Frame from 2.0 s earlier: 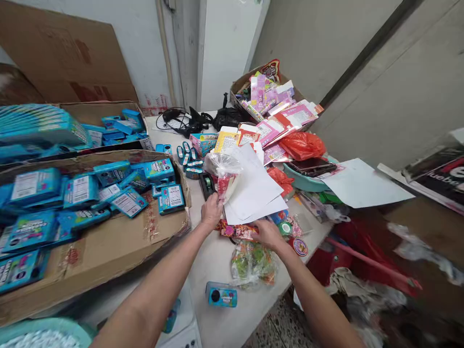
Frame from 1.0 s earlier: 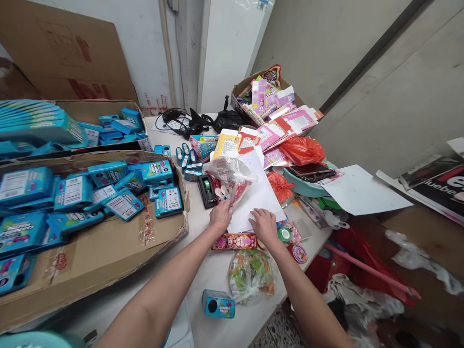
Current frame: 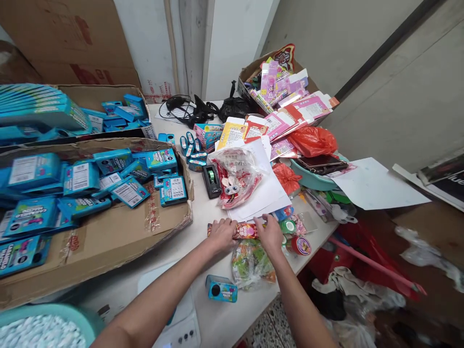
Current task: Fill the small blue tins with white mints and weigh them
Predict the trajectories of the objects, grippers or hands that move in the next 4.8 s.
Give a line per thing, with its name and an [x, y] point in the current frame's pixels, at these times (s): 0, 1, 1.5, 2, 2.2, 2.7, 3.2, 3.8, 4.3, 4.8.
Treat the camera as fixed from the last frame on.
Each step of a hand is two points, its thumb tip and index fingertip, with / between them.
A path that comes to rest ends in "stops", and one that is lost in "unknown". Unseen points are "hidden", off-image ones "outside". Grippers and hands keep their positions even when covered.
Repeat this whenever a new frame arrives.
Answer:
white paper sheets: [261, 184] [259, 184] [257, 178] [260, 180] [261, 179] [261, 177] [257, 175] [252, 185] stops
left hand: [235, 235]/[235, 226] [226, 238]/[231, 228] [225, 236]/[229, 225] [228, 150]/[229, 148] [228, 148]/[227, 147] [226, 150]/[226, 147] [202, 159]/[203, 152] outside outside outside
right hand: [257, 217]/[261, 216] [256, 213]/[262, 215] [255, 207]/[261, 209] [254, 207]/[260, 209] [255, 206]/[260, 208] [255, 203]/[261, 204] [253, 213]/[262, 209] outside/[227, 327] outside outside/[194, 340]

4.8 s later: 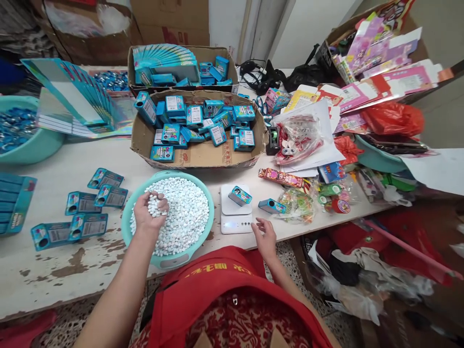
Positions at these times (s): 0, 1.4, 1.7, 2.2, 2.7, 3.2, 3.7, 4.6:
small blue mint tin: [240, 196] [196, 208] [197, 206] [233, 193] [238, 196] stops
left hand: [154, 191]/[156, 195] [164, 180]/[168, 194] [161, 175]/[164, 189] [170, 194]/[170, 196] [172, 194]/[171, 194] [174, 193]/[174, 194] [167, 201]/[167, 202] [219, 207]/[222, 190]
right hand: [253, 223]/[255, 219] [189, 215]/[191, 204] [189, 213]/[193, 201] [226, 196]/[233, 188] [250, 211]/[256, 204] [262, 242]/[265, 240] [257, 239]/[259, 237] [233, 200]/[238, 193]

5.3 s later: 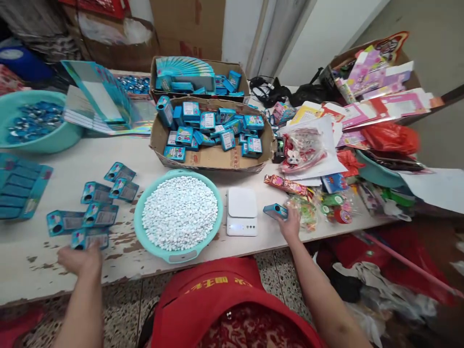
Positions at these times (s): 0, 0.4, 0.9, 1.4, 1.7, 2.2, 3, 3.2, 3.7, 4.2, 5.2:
small blue mint tin: [276, 211] [254, 209] [223, 208] [195, 212] [194, 210] [191, 201] [196, 191] [191, 190] [176, 198] [184, 198] [214, 189]
left hand: [102, 238]/[75, 241] [169, 209]/[163, 200] [185, 194]/[180, 200] [170, 190]/[171, 193] [169, 187]/[169, 189] [167, 176]/[170, 185] [176, 163]/[176, 173] [170, 161]/[172, 172] [139, 161]/[156, 176] [160, 168]/[172, 185] [193, 197]/[190, 197]
right hand: [275, 212]/[285, 208] [253, 213]/[262, 205] [219, 205]/[226, 198] [188, 219]/[195, 207] [184, 217]/[189, 206] [184, 211]/[189, 198] [187, 201]/[191, 188] [183, 200]/[187, 187] [166, 202]/[173, 192] [176, 203]/[181, 194] [209, 194]/[214, 185]

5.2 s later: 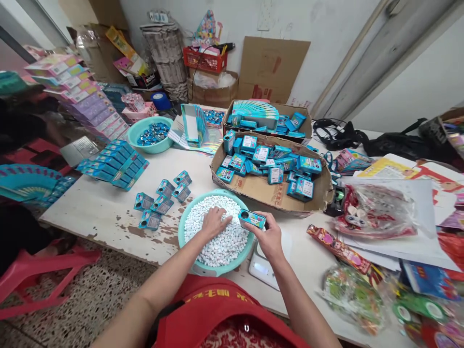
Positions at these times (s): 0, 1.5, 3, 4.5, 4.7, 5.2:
small blue mint tin: [252, 219] [229, 219] [234, 221] [281, 240] stops
small blue mint tin: [225, 174] [225, 174] [225, 174] [236, 167] [260, 205] [287, 241]
left hand: [230, 217]/[227, 215] [216, 191]/[215, 198] [218, 193]/[223, 207] [240, 164]/[237, 165] [249, 195]/[257, 194] [239, 217]/[238, 214]
right hand: [246, 223]/[253, 215] [222, 220]/[227, 213] [227, 224]/[232, 216] [318, 265]/[322, 263] [276, 232]/[292, 209] [279, 239]/[288, 235]

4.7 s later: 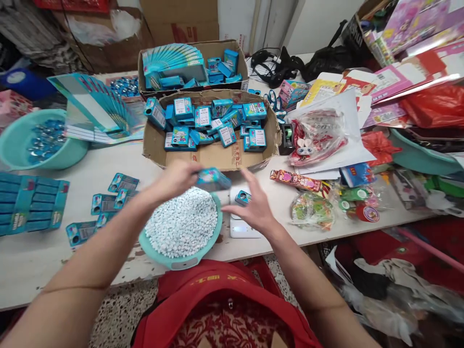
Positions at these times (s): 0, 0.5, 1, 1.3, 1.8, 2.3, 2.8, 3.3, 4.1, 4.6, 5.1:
small blue mint tin: [212, 179] [242, 205] [212, 214] [190, 220] [184, 221] [183, 214] [180, 214] [181, 213] [192, 212] [199, 209] [180, 217]
left hand: [192, 175]/[200, 171] [199, 200]/[200, 196] [185, 200]/[184, 203] [165, 200]/[167, 203] [158, 200]/[162, 206] [153, 193]/[160, 203] [153, 190]/[160, 197] [155, 190]/[160, 195] [176, 194]/[179, 195] [186, 201]/[185, 205] [152, 199]/[156, 204]
right hand: [228, 204]/[238, 173] [234, 209]/[244, 198] [206, 216]/[215, 204] [186, 224]/[193, 214] [182, 226]/[182, 216] [183, 217]/[182, 208] [180, 218]/[179, 209] [181, 216]/[180, 206] [191, 219]/[195, 205] [196, 213]/[202, 203] [182, 221]/[180, 212]

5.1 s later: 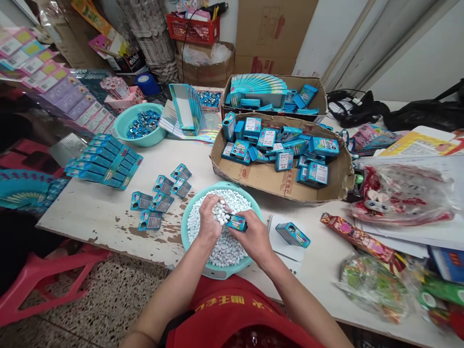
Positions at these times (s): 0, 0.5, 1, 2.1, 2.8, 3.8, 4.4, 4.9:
small blue mint tin: [293, 235] [293, 235] [293, 235] [293, 235] [284, 213] [258, 232] [332, 246] [335, 278]
small blue mint tin: [236, 222] [238, 219] [239, 221] [276, 230] [312, 244] [296, 235] stops
left hand: [221, 196]/[220, 201] [224, 190]/[220, 190] [225, 187]/[225, 195] [230, 199]/[229, 198] [291, 223]/[291, 212] [237, 201]/[241, 210] [233, 215]/[232, 214] [248, 219]/[246, 217]
right hand: [233, 226]/[234, 217] [233, 221]/[235, 213] [233, 222]/[236, 213] [275, 233]/[282, 221] [313, 247]/[319, 243] [252, 238]/[260, 233] [322, 256]/[326, 247] [334, 282]/[338, 274]

